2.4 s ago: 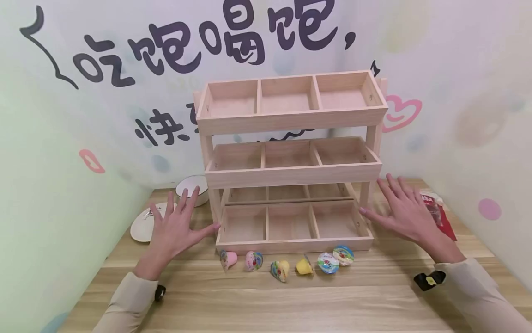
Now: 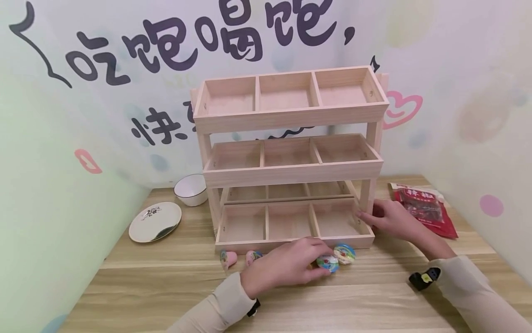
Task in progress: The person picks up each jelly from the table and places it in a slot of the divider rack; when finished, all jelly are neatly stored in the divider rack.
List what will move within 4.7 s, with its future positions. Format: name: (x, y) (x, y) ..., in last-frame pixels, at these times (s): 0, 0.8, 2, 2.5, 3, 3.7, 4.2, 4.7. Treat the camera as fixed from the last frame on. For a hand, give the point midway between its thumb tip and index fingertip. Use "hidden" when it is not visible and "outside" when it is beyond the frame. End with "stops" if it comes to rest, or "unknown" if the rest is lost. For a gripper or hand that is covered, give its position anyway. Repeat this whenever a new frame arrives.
white jelly cup with blue lid: (328, 264) (327, 271) (327, 239) (327, 221) stops
left hand: (331, 264) (333, 272) (331, 240) (329, 224) (327, 228) (330, 226) stops

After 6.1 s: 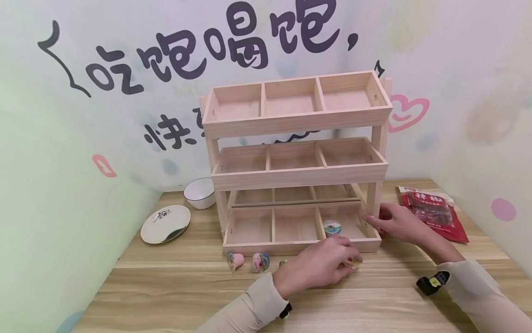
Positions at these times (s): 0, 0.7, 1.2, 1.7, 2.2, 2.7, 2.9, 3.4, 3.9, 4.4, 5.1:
pale orange jelly cup: (352, 262) (353, 264) (354, 267) (356, 248) (346, 217) (351, 221) (350, 223) stops
left hand: (356, 266) (357, 271) (360, 273) (362, 253) (350, 221) (351, 225) (353, 227) stops

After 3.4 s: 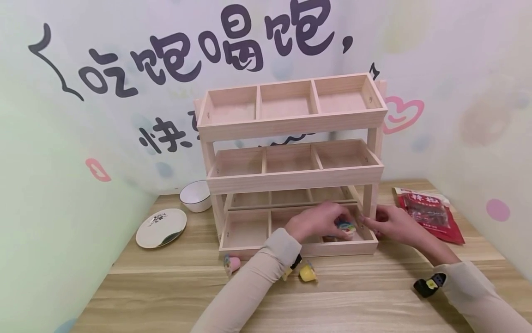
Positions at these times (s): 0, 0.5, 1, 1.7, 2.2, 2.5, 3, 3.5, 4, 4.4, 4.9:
left hand: (350, 231) (349, 232) (350, 232) (351, 232) (342, 229) (337, 229) (337, 221) (320, 249) (310, 272) (307, 273) (298, 271)

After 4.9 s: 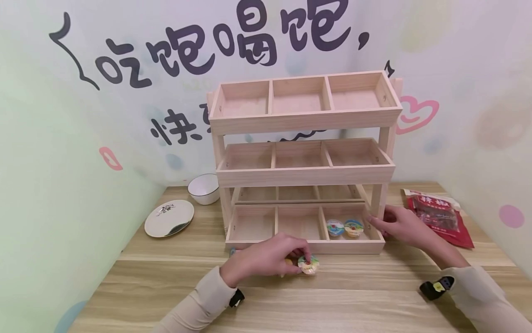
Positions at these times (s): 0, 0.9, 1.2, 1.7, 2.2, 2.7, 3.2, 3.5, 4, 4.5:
yellow jelly cup: (308, 265) (308, 263) (309, 260) (305, 232) (308, 225) (312, 227) stops
left hand: (304, 267) (312, 266) (313, 262) (309, 235) (312, 227) (317, 228) (317, 228) (314, 226) (297, 236) (285, 257)

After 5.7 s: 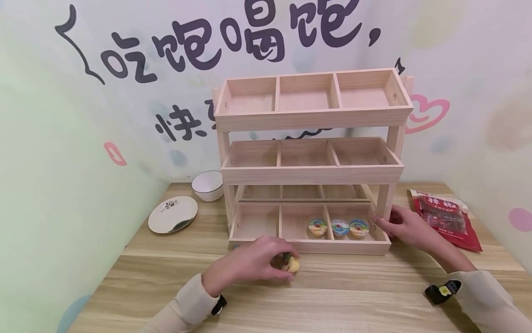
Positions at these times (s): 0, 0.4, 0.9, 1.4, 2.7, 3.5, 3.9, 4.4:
yellow jelly cup: (290, 264) (291, 252) (295, 228) (294, 218) (298, 227) stops
left hand: (295, 268) (298, 257) (304, 231) (302, 222) (303, 229) (302, 224) (290, 229) (269, 241)

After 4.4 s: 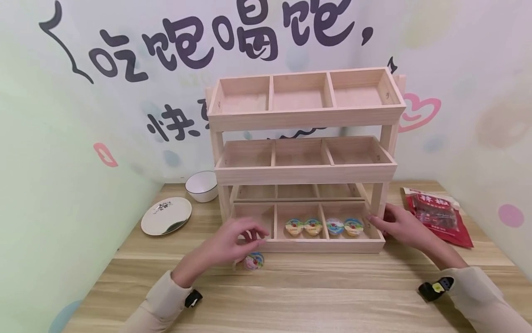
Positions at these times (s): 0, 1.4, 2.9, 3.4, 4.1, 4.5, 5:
pink jelly cup: (254, 261) (265, 262) (259, 223) (265, 227) stops
left hand: (264, 241) (268, 267) (265, 225) stops

